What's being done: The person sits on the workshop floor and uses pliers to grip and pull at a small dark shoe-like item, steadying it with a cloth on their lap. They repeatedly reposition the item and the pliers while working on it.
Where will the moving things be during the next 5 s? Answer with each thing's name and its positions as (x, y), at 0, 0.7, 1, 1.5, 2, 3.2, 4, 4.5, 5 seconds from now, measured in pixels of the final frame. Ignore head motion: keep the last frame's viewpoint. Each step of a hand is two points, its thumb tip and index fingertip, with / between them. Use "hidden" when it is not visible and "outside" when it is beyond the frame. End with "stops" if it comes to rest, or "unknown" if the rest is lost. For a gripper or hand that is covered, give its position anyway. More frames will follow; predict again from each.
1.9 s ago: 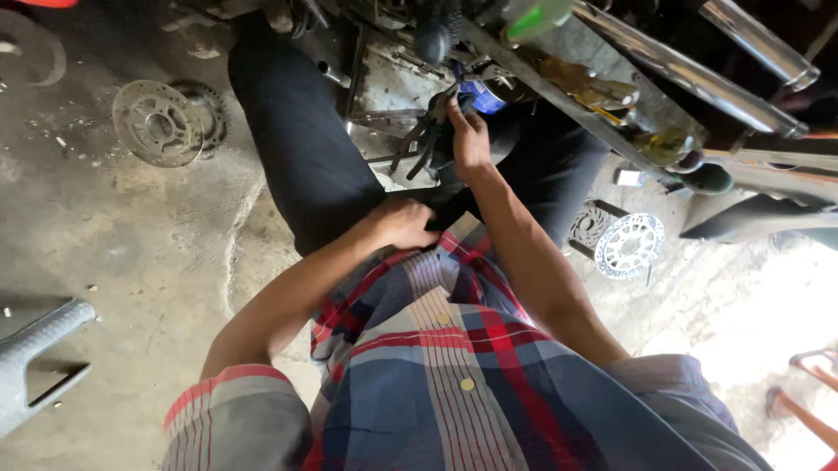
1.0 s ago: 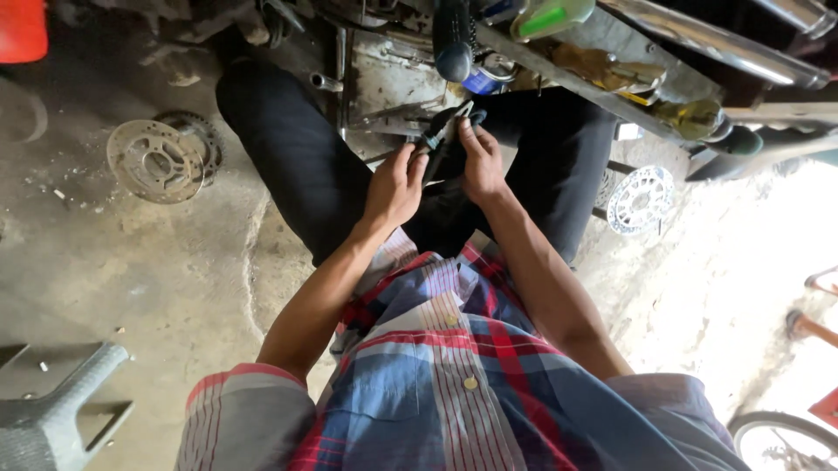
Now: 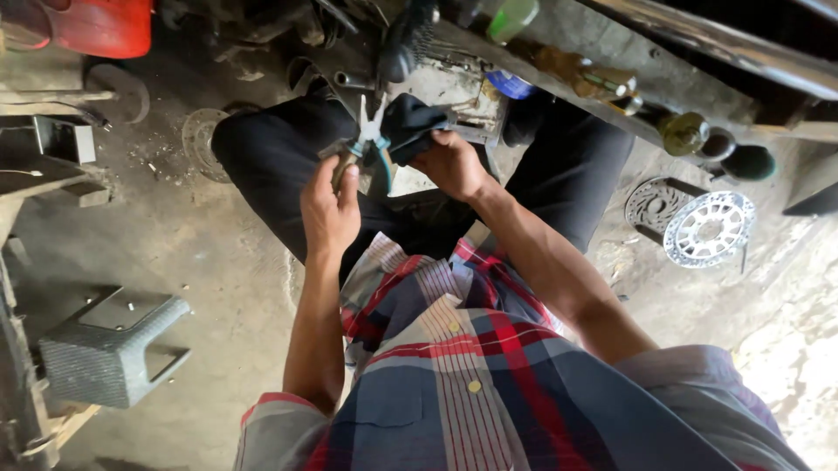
teal-handled pliers: (368, 139) (377, 143) (379, 151) (389, 152) (389, 153) (391, 146) (383, 143) (359, 131) (355, 129)
dark blue-grey cloth: (411, 126) (414, 148) (397, 166) (402, 178) (404, 171) (386, 149) (385, 151) (391, 169) (405, 172)
left hand: (354, 167)/(343, 157) (363, 169)/(354, 164) (366, 174)/(355, 166) (366, 175)/(374, 165) (366, 173)/(369, 168) (380, 173)/(378, 166) (378, 166)/(379, 161) (345, 163)/(351, 152) (333, 162)/(339, 145)
right hand: (438, 132)/(408, 124) (422, 127)/(405, 132) (394, 159)/(380, 155) (411, 132)/(379, 151) (411, 139)/(392, 148) (394, 153)/(404, 150) (390, 159)/(396, 137) (403, 138)/(390, 151) (412, 158)/(398, 154)

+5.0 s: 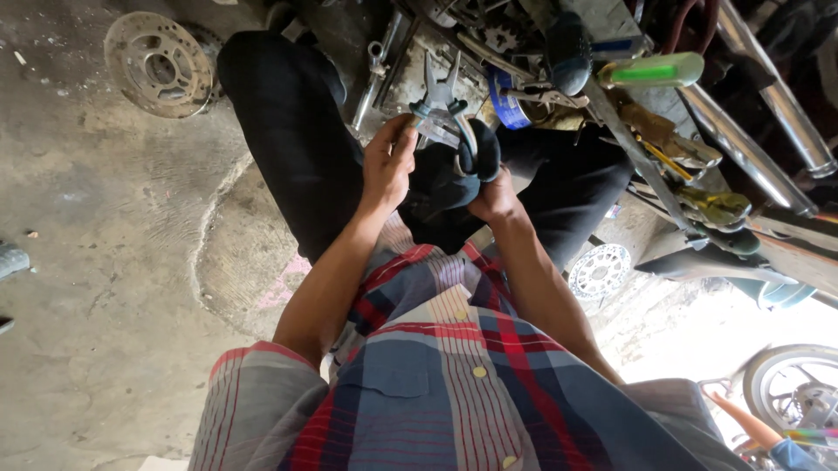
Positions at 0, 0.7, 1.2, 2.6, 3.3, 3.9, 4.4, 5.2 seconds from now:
teal-handled pliers: (439, 107) (406, 113) (415, 117) (444, 139) (420, 99) (410, 66) (384, 48) hidden
dark blue-grey cloth: (463, 167) (434, 174) (470, 147) (443, 141) (434, 117) (426, 95) (436, 144) (419, 125)
left hand: (411, 131)/(414, 116) (424, 131)/(420, 127) (417, 132)/(425, 136) (432, 152)/(440, 167) (430, 120)/(417, 127) (413, 91)/(402, 105) (389, 68)/(398, 68) (418, 150)/(422, 115)
right hand: (479, 157)/(461, 148) (439, 176)/(431, 167) (488, 146)/(480, 140) (448, 145)/(443, 146) (429, 112)/(438, 105) (430, 87)/(436, 75) (441, 111)/(423, 122) (431, 149)/(438, 120)

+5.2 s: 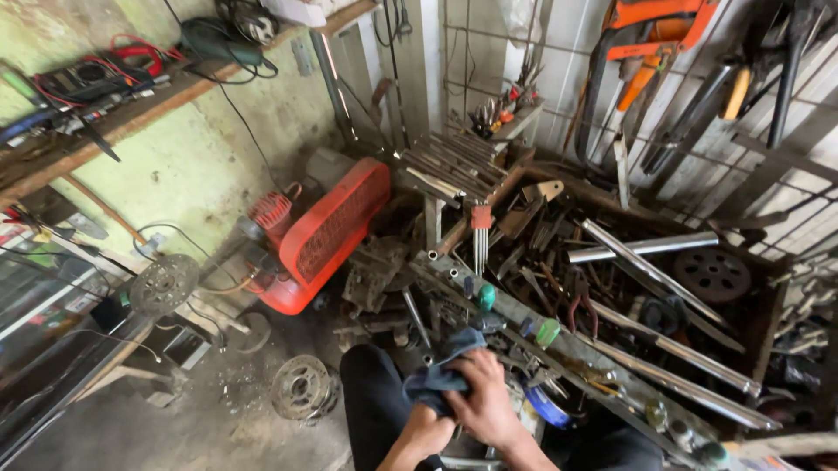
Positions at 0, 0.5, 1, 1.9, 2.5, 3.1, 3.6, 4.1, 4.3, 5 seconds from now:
teal-handled pliers: hidden hidden (441, 405) (468, 433) (491, 449) (477, 410) (486, 398) (479, 412) (478, 409) (488, 416)
dark blue-grey cloth: (443, 370) (435, 384) (481, 388) (501, 401) (494, 397) (534, 396) (516, 407) (504, 426) (507, 413) (543, 386)
left hand: (457, 407)/(457, 380) (449, 429)/(450, 401) (453, 442)/(445, 419) (444, 464)/(462, 465) (493, 464)/(504, 457) (469, 417)/(481, 438) (469, 395)/(496, 431) (469, 420)/(484, 452) (465, 417)/(482, 446) (484, 443)/(473, 441)
right hand: (451, 384)/(455, 368) (426, 396)/(465, 348) (499, 364)/(466, 366) (506, 389)/(506, 393) (513, 400)/(513, 393) (542, 389)/(545, 381) (502, 417)/(512, 395) (494, 415)/(490, 411) (497, 413)/(498, 417) (536, 384)/(538, 380)

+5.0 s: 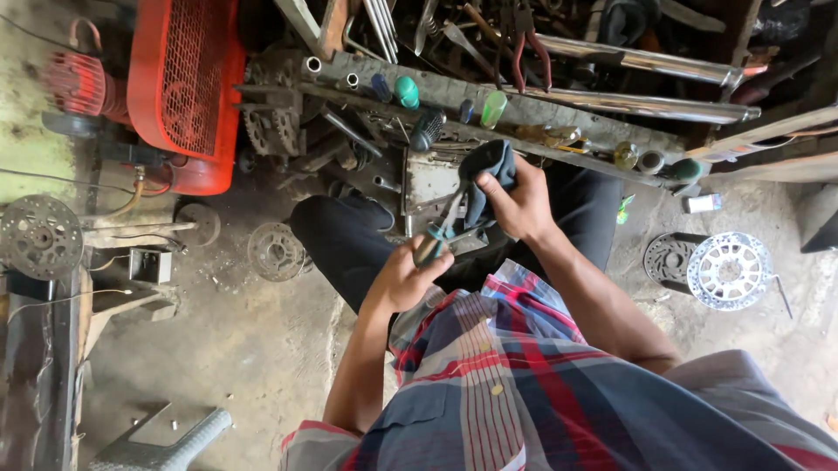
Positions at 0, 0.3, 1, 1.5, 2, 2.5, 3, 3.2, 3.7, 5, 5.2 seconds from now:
teal-handled pliers: (441, 232) (448, 228) (437, 219) (440, 264) (424, 252) (440, 259) (441, 258) (408, 240) (425, 230) (434, 236) (436, 235)
dark blue-grey cloth: (486, 175) (459, 212) (467, 193) (474, 244) (489, 246) (495, 252) (509, 249) (513, 234) (445, 209) (460, 199) (461, 197)
left hand: (447, 260)/(436, 261) (448, 252)/(422, 229) (433, 244)/(408, 221) (431, 281)/(420, 255) (421, 272)/(409, 243) (435, 273)/(427, 241) (434, 271)/(428, 240) (407, 259)/(398, 238) (434, 244)/(416, 234) (434, 255)/(442, 252) (436, 252)/(445, 250)
right hand: (477, 178)/(479, 170) (445, 212)/(452, 190) (459, 213)/(462, 191) (469, 236)/(465, 232) (474, 247)/(471, 246) (486, 224)/(474, 231) (500, 231)/(491, 232) (518, 204)/(505, 210) (438, 224)/(435, 201) (457, 197)/(455, 187) (461, 194)/(458, 186)

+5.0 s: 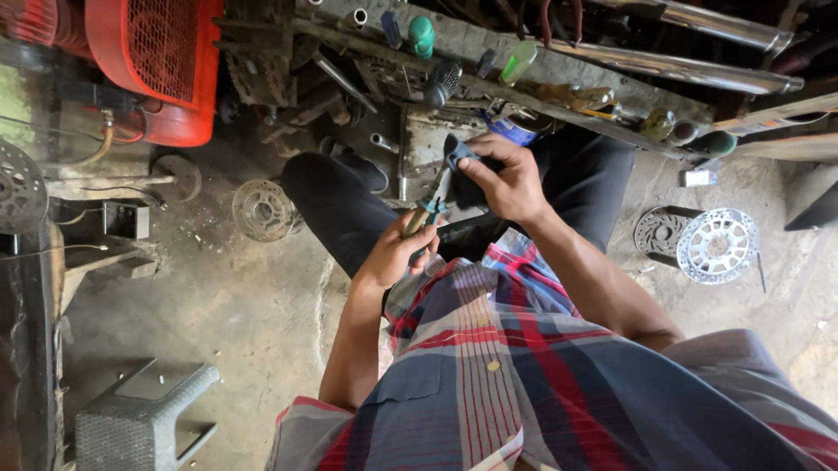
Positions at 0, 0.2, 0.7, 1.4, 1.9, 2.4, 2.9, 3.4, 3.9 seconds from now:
teal-handled pliers: (433, 207) (436, 205) (435, 206) (435, 189) (432, 191) (408, 193) (425, 202) (433, 201) (436, 209)
dark blue-grey cloth: (465, 167) (467, 166) (464, 164) (452, 155) (461, 127) (460, 125) (460, 157) (450, 172) (457, 171)
left hand: (433, 227)/(440, 224) (435, 224)/(444, 222) (434, 226)/(442, 224) (403, 198)/(442, 211) (397, 208)/(436, 213) (420, 210)/(392, 193) (425, 215)/(427, 218) (413, 207)/(445, 226) (415, 216)/(437, 233)
right hand: (462, 166)/(460, 154) (467, 162)/(464, 153) (467, 160)/(466, 151) (441, 171)/(452, 163) (456, 119)/(464, 109) (457, 128)/(462, 119) (473, 124)/(462, 127) (479, 137)/(442, 153) (484, 134)/(457, 128)

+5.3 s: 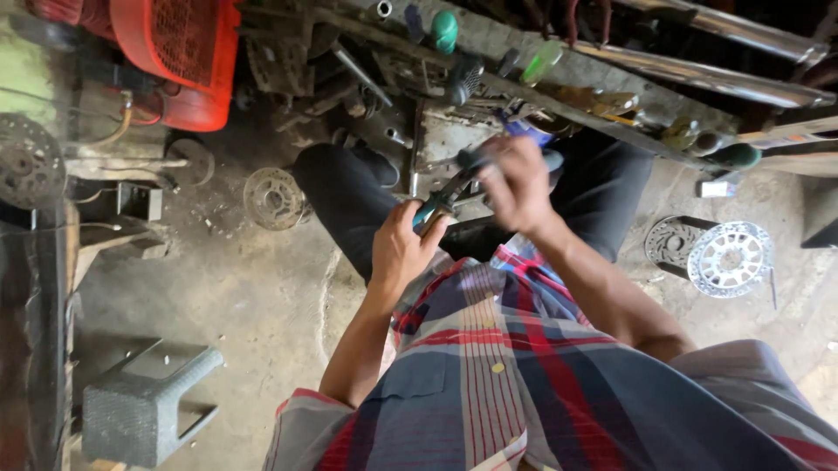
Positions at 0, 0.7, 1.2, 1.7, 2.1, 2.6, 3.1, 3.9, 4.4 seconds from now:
teal-handled pliers: (439, 203) (461, 190) (442, 186) (443, 190) (431, 213) (428, 205) (435, 212) (421, 195) (393, 179)
dark blue-grey cloth: (482, 162) (471, 173) (463, 207) (459, 217) (451, 220) (449, 218) (465, 227) (467, 213) (469, 169)
left hand: (446, 220)/(425, 211) (458, 208)/(447, 212) (432, 199)/(438, 203) (450, 192)/(428, 214) (425, 173)/(425, 177) (407, 162)/(411, 164) (406, 166)/(410, 167) (392, 182)/(397, 163) (365, 163)/(358, 151)
right hand: (488, 161)/(486, 155) (503, 153)/(476, 153) (465, 175)/(450, 178) (451, 194)/(441, 200) (441, 205)/(434, 213) (449, 196)/(440, 212) (466, 174)/(439, 198) (453, 191)/(448, 201) (479, 153)/(463, 163)

